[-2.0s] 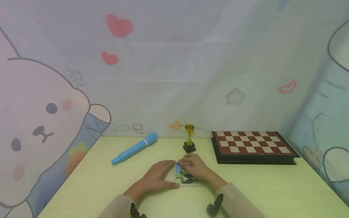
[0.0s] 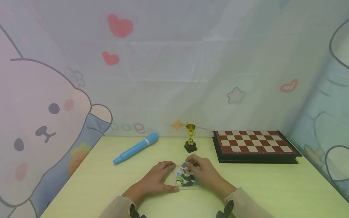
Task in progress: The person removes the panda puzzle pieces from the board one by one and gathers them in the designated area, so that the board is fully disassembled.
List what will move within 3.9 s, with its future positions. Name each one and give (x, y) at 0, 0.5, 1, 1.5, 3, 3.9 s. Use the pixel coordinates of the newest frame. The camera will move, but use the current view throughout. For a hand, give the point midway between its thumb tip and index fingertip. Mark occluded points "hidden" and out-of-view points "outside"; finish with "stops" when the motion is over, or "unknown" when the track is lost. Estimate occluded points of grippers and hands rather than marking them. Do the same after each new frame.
blue sky corner puzzle piece: (187, 165) (209, 168) stops
right hand: (184, 161) (204, 162) (205, 164) (205, 163) (180, 165) (180, 164)

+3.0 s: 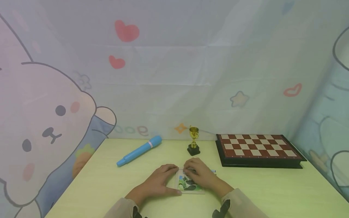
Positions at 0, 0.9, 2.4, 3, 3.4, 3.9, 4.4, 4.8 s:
panda face puzzle piece: (188, 173) (189, 171) (189, 171) (198, 169) (216, 170) (223, 173) stops
right hand: (183, 167) (183, 167) (185, 169) (193, 166) (210, 165) (218, 167) stops

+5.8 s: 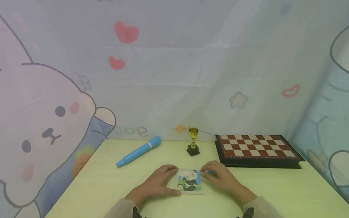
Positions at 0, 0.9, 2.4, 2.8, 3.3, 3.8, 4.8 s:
panda ear and sky corner puzzle piece: (197, 174) (197, 173) (197, 173) (196, 171) (196, 171) (199, 169) (236, 172)
right hand: (199, 169) (191, 170) (191, 171) (190, 169) (191, 169) (193, 167) (229, 167)

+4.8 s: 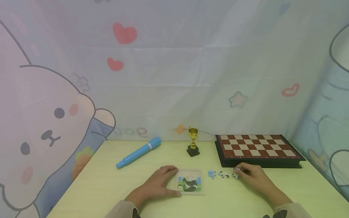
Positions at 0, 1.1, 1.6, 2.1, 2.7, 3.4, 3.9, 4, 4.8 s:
right hand: (229, 167) (230, 168) (230, 168) (230, 169) (228, 167) (182, 173) (179, 176) stops

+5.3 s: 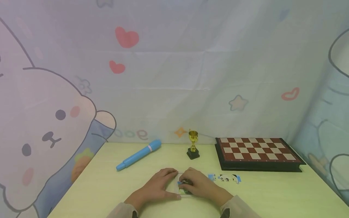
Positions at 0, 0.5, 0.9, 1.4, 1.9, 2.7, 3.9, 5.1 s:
blue and green bamboo puzzle piece: (181, 183) (181, 184) (182, 183) (189, 179) (209, 178) (212, 186) hidden hidden
right hand: (178, 180) (178, 180) (178, 180) (185, 174) (205, 174) (208, 182) (198, 177) (185, 177)

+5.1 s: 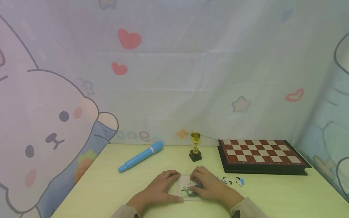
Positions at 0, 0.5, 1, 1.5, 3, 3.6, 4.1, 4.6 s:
black and white panda body puzzle piece: (193, 185) (193, 184) (191, 181) (192, 181) (200, 179) (223, 181) (231, 189) (232, 191)
right hand: (188, 179) (188, 179) (186, 177) (187, 177) (195, 175) (217, 176) (224, 181) (224, 182)

